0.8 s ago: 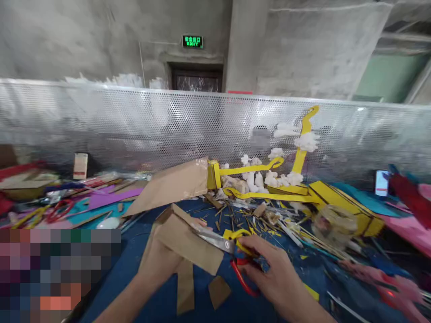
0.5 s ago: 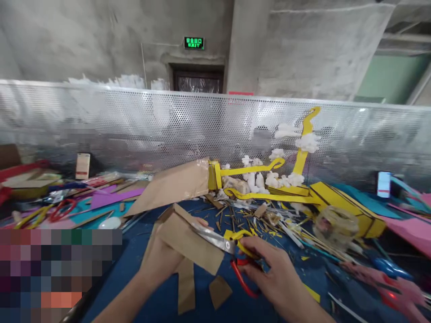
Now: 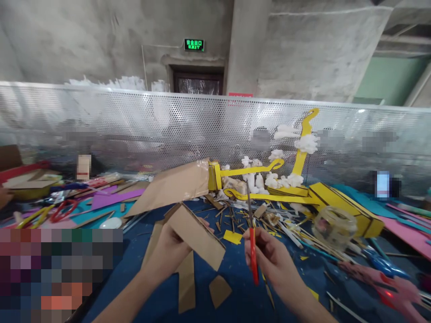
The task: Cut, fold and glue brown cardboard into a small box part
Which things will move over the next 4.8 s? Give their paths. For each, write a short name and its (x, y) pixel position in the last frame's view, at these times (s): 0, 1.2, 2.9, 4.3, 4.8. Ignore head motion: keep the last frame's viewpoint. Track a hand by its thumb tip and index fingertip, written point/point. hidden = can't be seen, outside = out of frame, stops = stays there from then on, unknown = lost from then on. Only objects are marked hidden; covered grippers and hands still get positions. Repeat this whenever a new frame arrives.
red and yellow scissors: (252, 235) (233, 233) hidden (248, 246) (238, 248)
folded brown cardboard box part: (195, 236) (212, 270) (229, 264) (211, 233) (217, 261)
left hand: (208, 235)/(205, 226) (225, 267)/(226, 274) (226, 250)/(233, 242) (198, 229)/(189, 205) (219, 246)/(219, 239)
right hand: (246, 243)/(246, 247) (233, 244)/(229, 247) unknown

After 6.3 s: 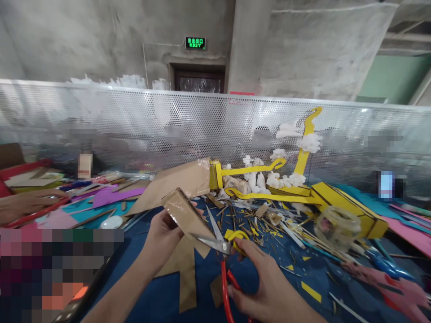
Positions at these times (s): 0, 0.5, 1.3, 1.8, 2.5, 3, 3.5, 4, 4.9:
red and yellow scissors: (226, 251) (227, 251) (228, 252) (228, 253) (236, 253) (232, 259) (229, 258) (229, 255) (228, 262)
folded brown cardboard box part: (189, 222) (190, 224) (191, 225) (191, 222) (198, 227) (201, 232) (204, 239) (203, 236) (208, 247)
left hand: (201, 222)/(196, 208) (203, 227)/(199, 213) (201, 229)/(196, 217) (198, 223)/(194, 216) (205, 228)/(203, 222) (208, 233)/(207, 230) (209, 241)/(207, 241) (206, 237)/(205, 240) (210, 247)/(213, 241)
right hand: (234, 291)/(229, 245) (235, 286)/(228, 246) (238, 280)/(234, 271) (234, 277)/(235, 277) (229, 272)/(243, 271) (231, 280)/(227, 256) (232, 279)/(231, 276) (231, 275)/(230, 275) (229, 287)/(223, 255)

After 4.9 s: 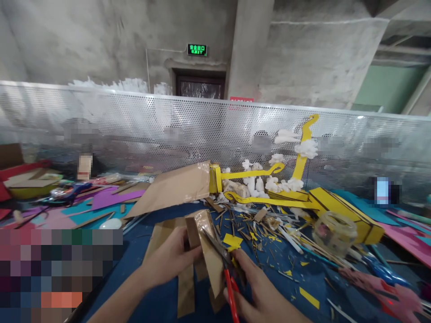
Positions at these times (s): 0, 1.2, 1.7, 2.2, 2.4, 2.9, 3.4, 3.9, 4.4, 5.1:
folded brown cardboard box part: (207, 250) (207, 247) (208, 256) (206, 255) (206, 254) (209, 254) (210, 259) (209, 260) (207, 260) (209, 264)
left hand: (210, 250)/(212, 244) (209, 246)/(208, 237) (206, 256)/(207, 239) (207, 253)/(209, 245) (205, 251)/(206, 244) (207, 253)/(208, 236) (206, 262)/(211, 243) unknown
right hand: (227, 291)/(222, 259) (223, 300)/(223, 269) (226, 306)/(217, 260) (226, 296)/(218, 267) (225, 294)/(218, 274) (218, 317)/(221, 277) (223, 294)/(218, 261) (226, 288)/(219, 262) (229, 286)/(225, 256) (227, 298)/(232, 259)

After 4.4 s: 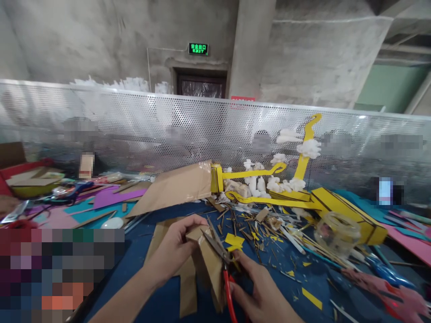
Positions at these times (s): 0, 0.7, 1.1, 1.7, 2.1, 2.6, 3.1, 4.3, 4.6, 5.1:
folded brown cardboard box part: (209, 260) (212, 265) (212, 268) (210, 266) (207, 267) (207, 268) (212, 274) stops
left hand: (199, 245)/(208, 230) (212, 244)/(209, 238) (214, 252)/(210, 241) (210, 252)/(206, 237) (210, 253)/(206, 242) (211, 247)/(207, 241) (217, 259)/(214, 250) (214, 254)/(217, 251) (213, 260)/(221, 252) (212, 253)/(213, 249)
right hand: (231, 286)/(227, 256) (229, 299)/(234, 259) (232, 300)/(232, 258) (243, 287)/(230, 254) (240, 287)/(231, 258) (239, 286)/(228, 259) (232, 307)/(230, 260) (233, 309)/(229, 263) (233, 304)/(228, 255) (236, 290)/(230, 255)

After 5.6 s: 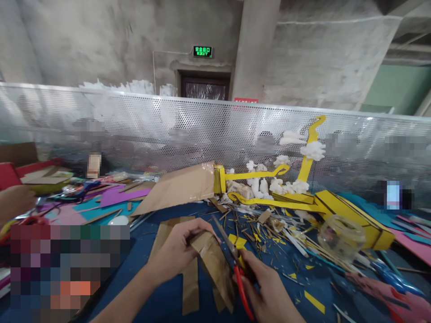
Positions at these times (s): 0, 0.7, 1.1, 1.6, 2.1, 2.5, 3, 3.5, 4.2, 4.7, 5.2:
red and yellow scissors: (237, 264) (249, 251) (257, 243) (265, 241) (250, 249) (242, 255) (258, 245) (247, 247) (238, 255) stops
folded brown cardboard box part: (215, 266) (221, 249) (221, 248) (225, 248) (217, 247) (215, 257) (205, 247) (205, 240) (202, 246) stops
left hand: (212, 247)/(214, 239) (214, 237)/(211, 226) (218, 249)/(216, 225) (219, 245)/(228, 234) (207, 224)/(214, 229) (219, 246)/(225, 239) (211, 233)/(207, 242) (209, 228)/(212, 231) (207, 238)/(212, 237) (207, 238)/(212, 239) (207, 235)/(211, 238)

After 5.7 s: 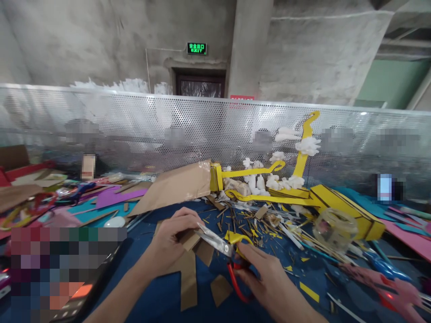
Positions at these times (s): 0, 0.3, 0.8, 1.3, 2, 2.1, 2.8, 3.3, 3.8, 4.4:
red and yellow scissors: (230, 252) (231, 251) (246, 240) (240, 241) (252, 245) stops
folded brown cardboard box part: (196, 243) (196, 243) (198, 236) (194, 236) (202, 232) (203, 231) (209, 245) (214, 242) (217, 250) (216, 253)
small brown cardboard piece: (221, 290) (221, 290) (221, 290) (221, 290) (221, 290) (221, 289) (221, 263) (230, 250) (225, 258) (224, 255)
left hand: (201, 232)/(206, 236) (201, 232)/(205, 233) (201, 225)/(203, 225) (201, 222)/(201, 218) unknown
right hand: (239, 269)/(234, 265) (240, 266)/(235, 260) (242, 241)/(241, 246) (235, 242)/(235, 248) (227, 300)/(217, 281) (224, 314)/(216, 290) (221, 260)/(227, 279) (227, 250)/(228, 258) (223, 259)/(233, 270) (227, 251)/(236, 263)

